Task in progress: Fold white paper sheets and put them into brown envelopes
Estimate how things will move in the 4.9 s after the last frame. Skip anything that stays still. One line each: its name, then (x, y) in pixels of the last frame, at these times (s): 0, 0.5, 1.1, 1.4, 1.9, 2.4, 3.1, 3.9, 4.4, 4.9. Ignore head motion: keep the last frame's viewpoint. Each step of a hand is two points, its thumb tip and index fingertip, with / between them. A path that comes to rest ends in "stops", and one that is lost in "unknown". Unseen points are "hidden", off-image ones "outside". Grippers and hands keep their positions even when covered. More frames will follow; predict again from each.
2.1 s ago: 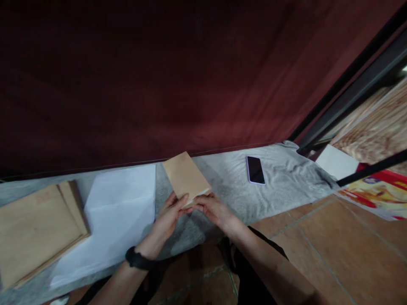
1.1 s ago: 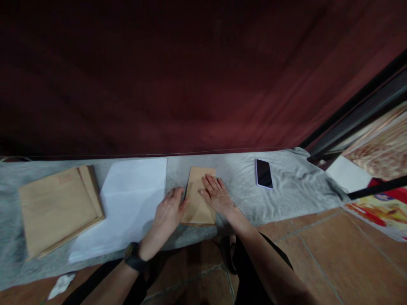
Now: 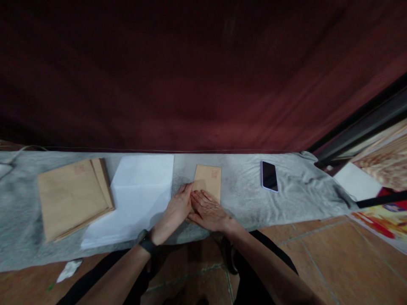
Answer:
brown envelope: (206, 191) (207, 191) (206, 192) (206, 191) (207, 189) (201, 180) (202, 179) (202, 188) stops
left hand: (187, 196)/(195, 184) (196, 204)/(202, 193) (191, 216)/(196, 202) (190, 217)/(190, 199) (193, 214)/(188, 215) (205, 203)/(202, 200) (204, 204)/(202, 198) (187, 199)/(186, 202) (212, 180)/(214, 171) (212, 183)/(216, 174)
right hand: (188, 217)/(187, 198) (199, 236)/(189, 225) (207, 216)/(206, 217) (205, 221)/(203, 220) (191, 239)/(196, 213) (206, 209)/(205, 188) (219, 191)/(215, 187) (204, 210)/(203, 194) (205, 210)/(204, 195) (219, 196)/(212, 199)

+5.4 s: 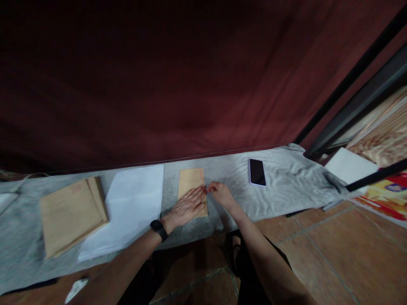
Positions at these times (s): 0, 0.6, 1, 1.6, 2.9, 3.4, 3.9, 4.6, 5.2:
brown envelope: (192, 192) (192, 192) (193, 191) (193, 192) (190, 192) (192, 195) (189, 190) (222, 173) (228, 175)
left hand: (203, 207)/(207, 193) (200, 230)/(209, 214) (201, 211)/(205, 197) (202, 185)/(204, 175) (191, 212)/(193, 202) (184, 208)/(182, 193) (184, 204)/(176, 189) (190, 200)/(190, 192) (192, 203)/(198, 196)
right hand: (213, 189)/(207, 192) (207, 194)/(199, 194) (211, 192)/(204, 191) (207, 199)/(205, 194) (207, 202)/(206, 205) (206, 206)/(208, 205) (202, 203)/(204, 200) (233, 183)/(230, 182) (244, 186)/(243, 185)

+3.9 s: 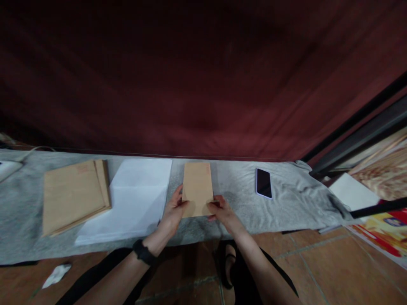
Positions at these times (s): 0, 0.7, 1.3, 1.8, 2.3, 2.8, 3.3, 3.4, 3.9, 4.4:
brown envelope: (198, 189) (232, 177) (235, 181) stops
left hand: (191, 203)/(183, 186) (198, 200)/(197, 191) (198, 203)/(204, 197) (197, 214)/(210, 210) (196, 211)/(207, 204) (168, 199)/(158, 188) (163, 197)/(160, 194) (163, 197)/(162, 196) (162, 193)/(162, 194) (163, 193)/(163, 195)
right hand: (208, 205)/(209, 202) (240, 189)/(238, 188) (250, 194)/(248, 193) (251, 192)/(253, 190) (233, 191)/(231, 188) (221, 191)/(216, 188) (209, 194)/(205, 191) (208, 194)/(204, 191) (224, 188)/(227, 180) (230, 190)/(236, 180)

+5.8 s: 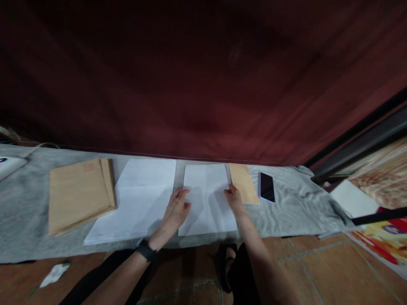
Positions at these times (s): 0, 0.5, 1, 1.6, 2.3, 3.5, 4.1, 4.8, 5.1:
left hand: (186, 203)/(190, 192) (182, 203)/(188, 191) (206, 205)/(202, 191) (198, 208)/(189, 192) (202, 222)/(202, 203) (201, 186)/(203, 175) (192, 179)/(188, 170) (202, 192)/(201, 180) (198, 186)/(192, 176)
right hand: (226, 191)/(223, 192) (218, 194)/(218, 183) (203, 203)/(201, 191) (215, 201)/(218, 189) (206, 217)/(208, 201) (207, 186)/(205, 178) (215, 182)/(220, 175) (207, 184)/(208, 176) (213, 180)/(217, 173)

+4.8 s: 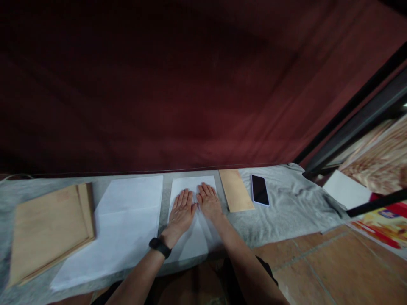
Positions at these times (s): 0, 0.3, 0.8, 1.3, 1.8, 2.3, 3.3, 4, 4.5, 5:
white paper sheet: (194, 213) (194, 214) (195, 215) (195, 213) (195, 213) (195, 213) (195, 211) (197, 203) stops
left hand: (193, 206)/(192, 193) (188, 199)/(182, 189) (192, 208)/(192, 195) (185, 213)/(180, 200) (198, 251)/(200, 224) (184, 259)/(199, 238) (175, 227)/(178, 226) (179, 204)/(173, 214) (177, 209)/(172, 216) (175, 207)/(173, 214)
right hand: (198, 196)/(199, 187) (204, 191)/(208, 182) (196, 204)/(197, 193) (210, 210)/(211, 197) (208, 233)/(204, 215) (224, 224)/(211, 212) (219, 215)/(222, 222) (219, 204)/(220, 208) (219, 204)/(221, 205) (218, 202)/(221, 198)

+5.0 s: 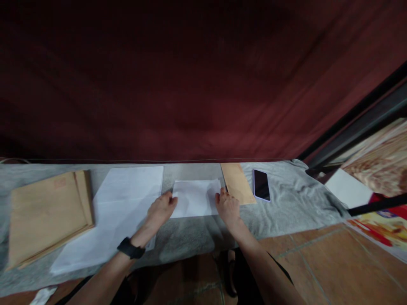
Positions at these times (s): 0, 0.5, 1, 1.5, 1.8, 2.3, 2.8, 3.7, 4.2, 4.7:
left hand: (175, 198)/(173, 204) (175, 198)/(175, 198) (175, 199)/(175, 196) (175, 199)/(172, 192) (198, 201)/(198, 189) (195, 205)/(200, 190) (188, 199)/(184, 185) (196, 206)/(196, 191) (191, 205)/(189, 190) (182, 202)/(176, 190)
right hand: (219, 195)/(222, 191) (218, 197)/(220, 185) (203, 201)/(204, 187) (200, 205)/(202, 191) (201, 204)/(201, 191) (194, 195)/(193, 185) (202, 195)/(206, 183) (202, 198)/(205, 185) (204, 205)/(206, 191) (210, 205)/(214, 192)

